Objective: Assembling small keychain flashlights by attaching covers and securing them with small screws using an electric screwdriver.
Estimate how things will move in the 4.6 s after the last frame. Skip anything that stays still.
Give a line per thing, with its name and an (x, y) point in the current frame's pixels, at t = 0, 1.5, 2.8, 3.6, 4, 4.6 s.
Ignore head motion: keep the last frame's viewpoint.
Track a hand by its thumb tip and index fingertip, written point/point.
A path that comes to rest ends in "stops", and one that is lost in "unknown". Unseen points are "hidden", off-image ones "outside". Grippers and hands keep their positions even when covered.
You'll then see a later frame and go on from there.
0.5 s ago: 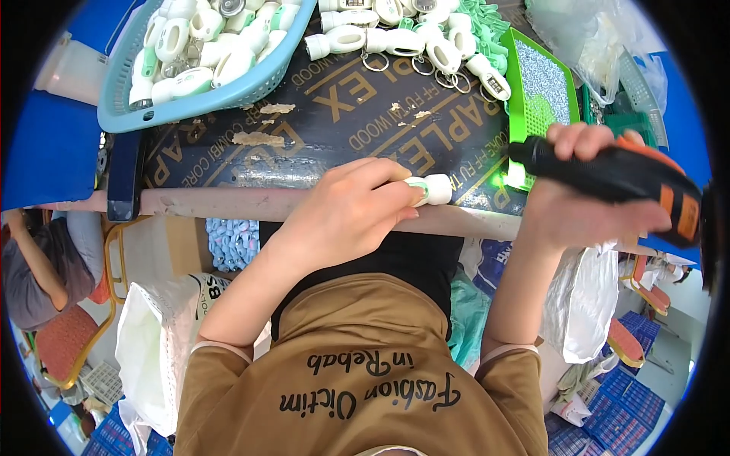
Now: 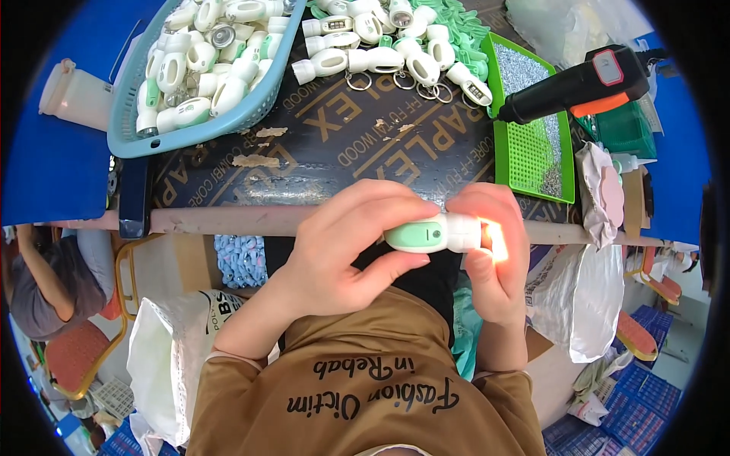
white keychain flashlight with green cover: (433, 234) (423, 245) (171, 15) hidden hidden hidden
white keychain flashlight with open battery slot: (469, 83) (469, 83) (469, 83) (406, 120) (376, 141) (345, 121)
white flashlight with key ring: (440, 48) (440, 48) (440, 48) (440, 48) (440, 48) (440, 84)
left hand: (419, 254)/(426, 210) (417, 273)/(441, 236) (197, 22)/outside (397, 193)/(403, 145) (378, 170)/(371, 117) (333, 135)/(347, 118)
right hand: (466, 256)/(453, 197) (431, 269)/(428, 178) (421, 164)/(431, 129) (458, 105)/(459, 89) (395, 102)/(407, 103) (452, 72)/(441, 56)

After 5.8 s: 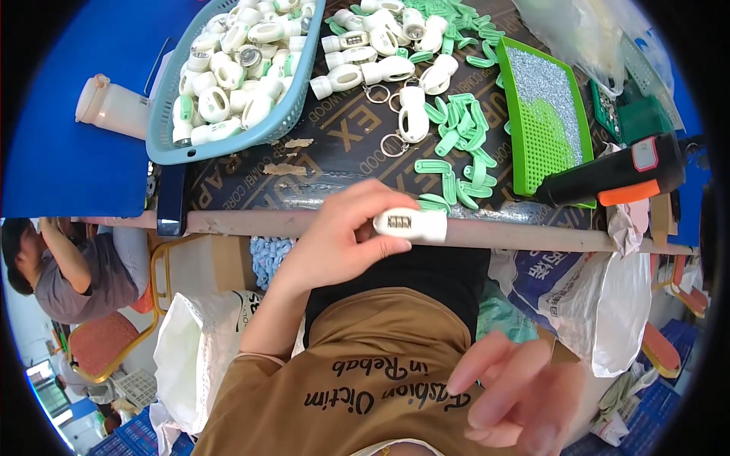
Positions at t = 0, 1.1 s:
white keychain flashlight with open battery slot: (411, 225) (431, 212)
left hand: (402, 246)/(413, 210) (424, 233)/(427, 201)

